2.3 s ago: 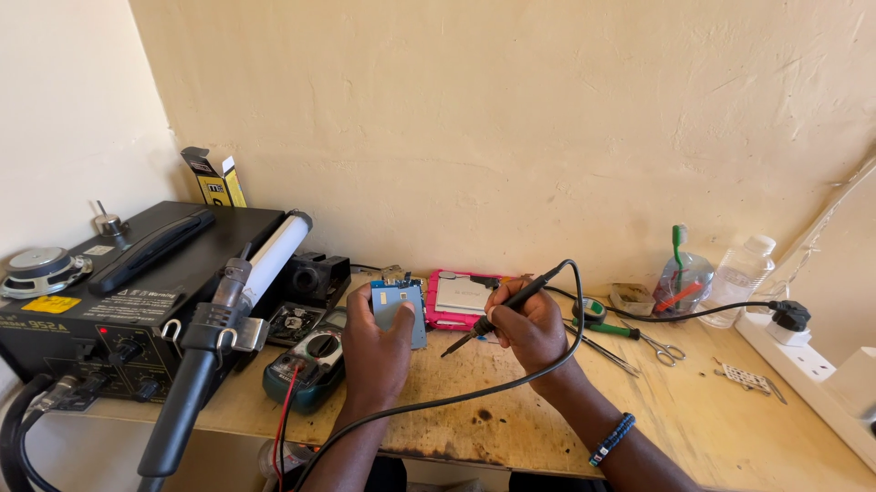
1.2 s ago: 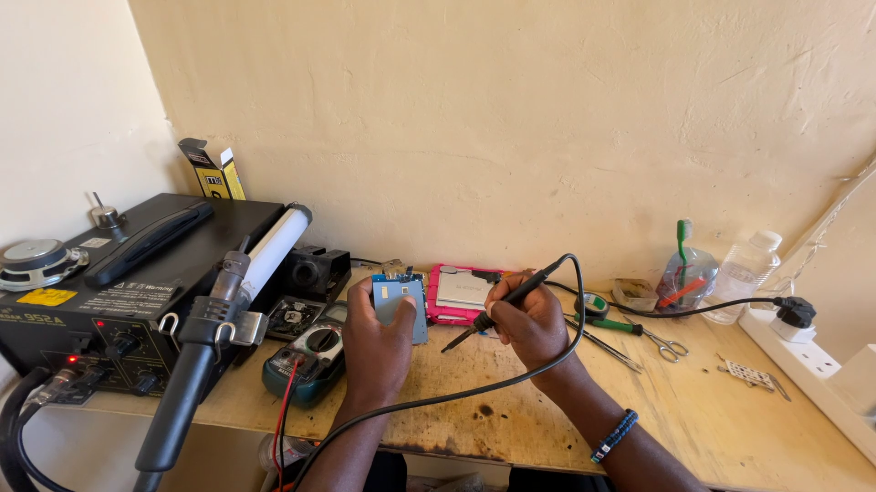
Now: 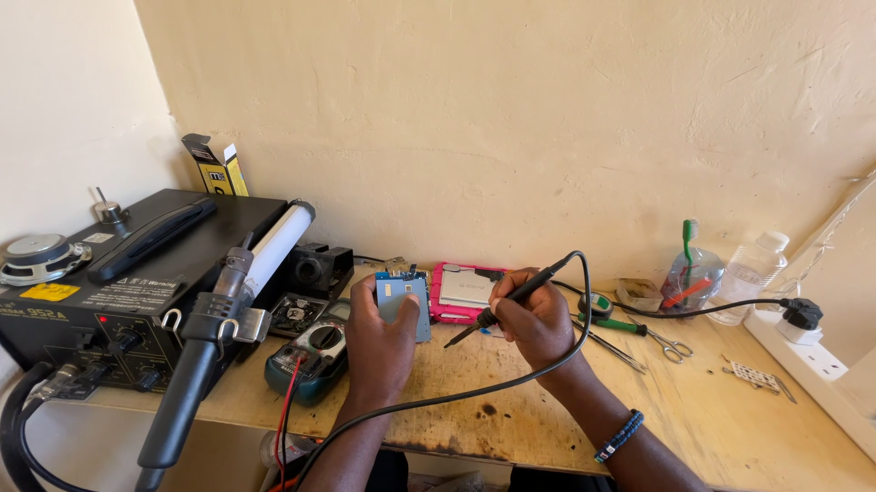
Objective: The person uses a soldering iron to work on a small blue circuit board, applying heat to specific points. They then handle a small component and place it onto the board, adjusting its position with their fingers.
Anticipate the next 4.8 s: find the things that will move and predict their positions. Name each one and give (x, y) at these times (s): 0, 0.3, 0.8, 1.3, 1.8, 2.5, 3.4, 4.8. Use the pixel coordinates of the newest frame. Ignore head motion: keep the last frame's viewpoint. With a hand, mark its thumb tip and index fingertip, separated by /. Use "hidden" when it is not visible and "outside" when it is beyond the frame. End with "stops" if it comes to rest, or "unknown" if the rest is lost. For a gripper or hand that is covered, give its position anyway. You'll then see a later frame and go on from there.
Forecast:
black soldering iron: (506, 302) (524, 292) (527, 267) (528, 267) (511, 273) (503, 280) (499, 287) (499, 287)
small blue circuit board: (404, 307) (406, 308) (419, 312) (429, 321) (427, 323) (417, 332) stops
left hand: (411, 298)/(384, 279) (412, 298)/(385, 282) (428, 304)/(405, 288) (437, 309)/(432, 285) (434, 306)/(427, 298) (427, 307)/(427, 304) stops
right hand: (496, 306)/(499, 296) (516, 287)/(523, 281) (539, 260)/(557, 276) (545, 259)/(552, 263) (519, 269)/(526, 264) (503, 280)/(511, 274) (493, 290)/(503, 282) (492, 289)/(502, 281)

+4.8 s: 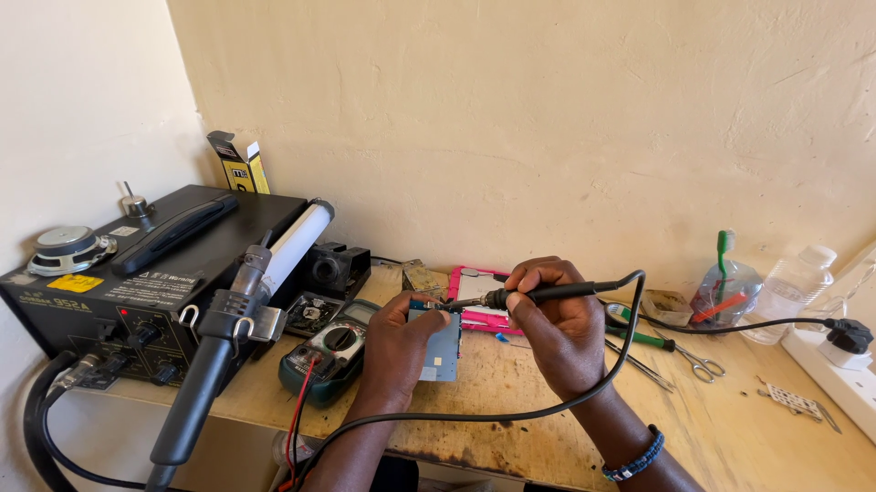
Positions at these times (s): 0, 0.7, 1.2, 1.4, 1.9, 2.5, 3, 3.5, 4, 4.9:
black soldering iron: (520, 297) (522, 298) (526, 296) (543, 287) (551, 282) (547, 282) (546, 283) (548, 284) (548, 284) (591, 256)
small blue circuit board: (433, 340) (434, 340) (436, 341) (438, 340) (446, 342) (447, 340) (448, 341) (448, 341) (450, 344) (486, 378)
left hand: (444, 315)/(441, 314) (446, 312)/(444, 314) (448, 313)/(446, 312) (449, 313)/(448, 311) (456, 316)/(456, 308) (452, 315)/(456, 308) (453, 317)/(459, 310) (454, 318)/(459, 311) (454, 317)/(453, 306) (515, 377)/(501, 351)
right hand: (513, 298)/(523, 290) (514, 300)/(522, 294) (517, 298)/(528, 289) (538, 285)/(551, 281) (544, 279)/(554, 278) (541, 281)/(551, 279) (540, 282)/(548, 279) (539, 281)/(549, 279) (540, 282)/(548, 279) (571, 259)/(581, 251)

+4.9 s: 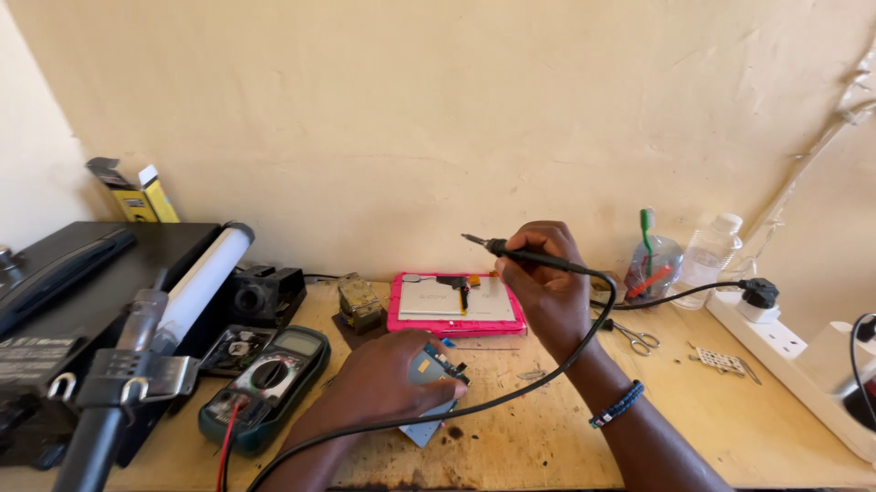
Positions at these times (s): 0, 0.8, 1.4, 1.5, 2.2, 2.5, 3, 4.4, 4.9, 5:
black soldering iron: (520, 254) (517, 259) (478, 286) (478, 288) (480, 291) (502, 278) (506, 268) (235, 317) stops
small blue circuit board: (430, 394) (425, 418) stops
tiny thin wire component: hidden hidden (447, 317) (451, 324) (452, 340) (439, 335) hidden (430, 314) (432, 323) (432, 324)
left hand: (459, 388)/(446, 360) (464, 360)/(452, 377) (441, 323)/(444, 323) (445, 330)/(448, 324) (449, 338)/(443, 332) (436, 334)/(438, 335) (455, 350)/(447, 356) (411, 311)/(413, 311) (427, 318)/(433, 334) (424, 319)/(436, 331)
right hand: (501, 259)/(509, 251) (492, 264)/(502, 254) (454, 304)/(450, 295) (453, 314)/(449, 300) (451, 333)/(454, 303) (485, 288)/(471, 287) (506, 267)/(475, 271) (452, 305)/(446, 301) (430, 328)/(436, 322) (431, 328)/(437, 323)

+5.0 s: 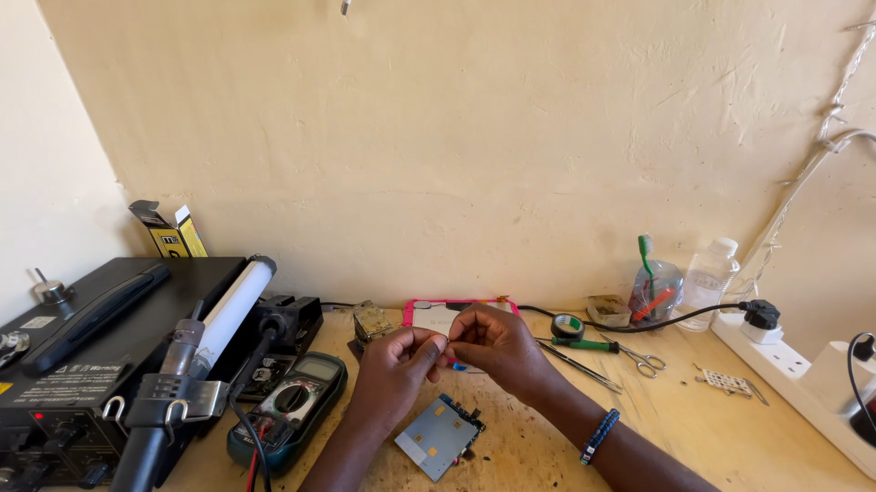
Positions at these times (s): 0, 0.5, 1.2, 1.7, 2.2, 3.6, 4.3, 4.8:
small blue circuit board: (439, 436) (439, 436) (439, 436) (446, 429) (439, 411) (438, 360) stops
tiny thin wire component: (448, 343) (450, 344) (450, 345) (462, 377) (462, 371) (450, 340) stops
left hand: (440, 339)/(451, 350) (442, 348)/(450, 346) (444, 351)/(450, 345) (481, 444)/(446, 396) (458, 403)/(445, 362) (440, 351)/(437, 358) (446, 351)/(446, 348) (446, 351)/(443, 358)
right hand: (446, 347)/(452, 342) (452, 346)/(452, 344) (455, 345)/(454, 343) (466, 379)/(459, 376) (464, 373)/(466, 376) (453, 340)/(458, 341) stops

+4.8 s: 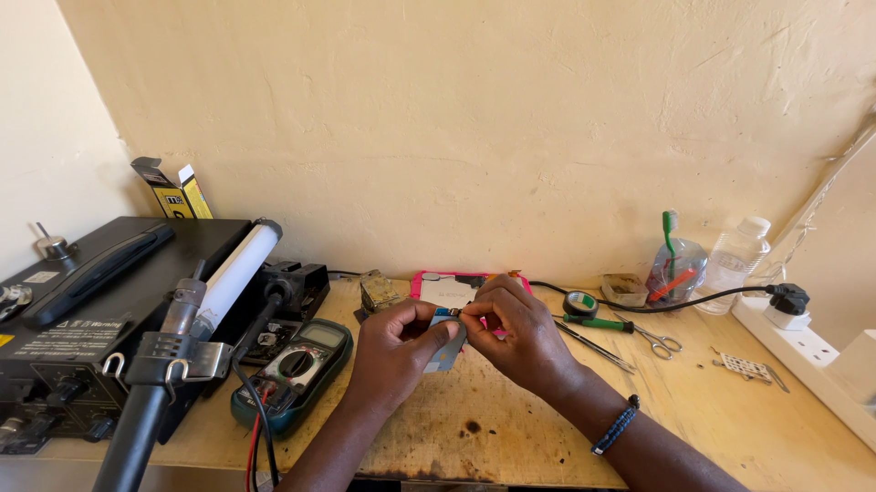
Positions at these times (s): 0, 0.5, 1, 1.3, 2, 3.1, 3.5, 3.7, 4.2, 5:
small blue circuit board: (442, 339) (443, 341) (444, 342) (443, 348) (444, 355) (442, 356) (444, 358) (443, 358) (442, 364) (439, 369)
tiny thin wire component: (458, 314) (461, 318) (460, 318) (462, 321) (460, 326) (461, 327) (463, 329) (463, 330) stops
left hand: (455, 324)/(451, 331) (455, 327)/(454, 330) (451, 320)/(459, 323) (456, 320)/(458, 327) (464, 322)/(464, 329) (465, 323)/(465, 331) (458, 325)/(455, 331) (458, 328)/(457, 331) (464, 329)/(463, 336) (464, 332)/(465, 342)
right hand: (463, 314)/(470, 315) (465, 319)/(469, 322) (464, 323)/(466, 319) (463, 327)/(467, 322) (466, 332)/(469, 325) (471, 332)/(468, 322) (471, 331)/(469, 325) (473, 332)/(469, 327) (471, 327)/(461, 317) (461, 337)/(463, 329)

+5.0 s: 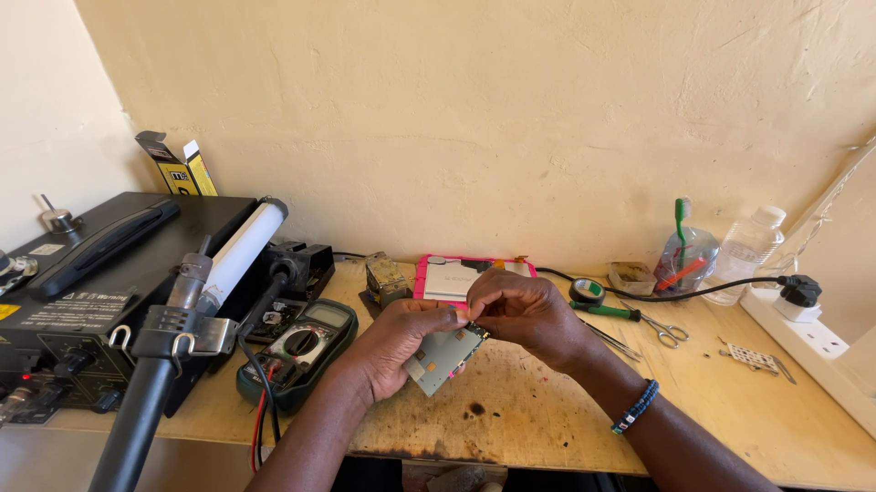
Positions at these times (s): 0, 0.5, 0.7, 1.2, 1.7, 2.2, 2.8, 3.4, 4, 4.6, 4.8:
tiny thin wire component: (467, 320) (466, 309) (472, 314) (466, 302) (472, 306) (467, 320) (426, 332) hidden hidden hidden (466, 339)
left hand: (469, 315)/(469, 326) (469, 306)/(465, 294) (482, 324)/(464, 296) (449, 289)/(455, 318) (468, 300)/(468, 319) (463, 330)/(464, 322) (383, 345)/(396, 340) outside outside (419, 460)/(434, 467) (435, 358)/(441, 348)
right hand: (466, 320)/(468, 313) (469, 315)/(468, 311) (467, 314)/(465, 312) (468, 324)/(466, 320) (471, 327)/(468, 320) (477, 317)/(473, 308) (462, 313)/(453, 308) outside outside (462, 434)/(463, 439) (490, 335)/(485, 329)

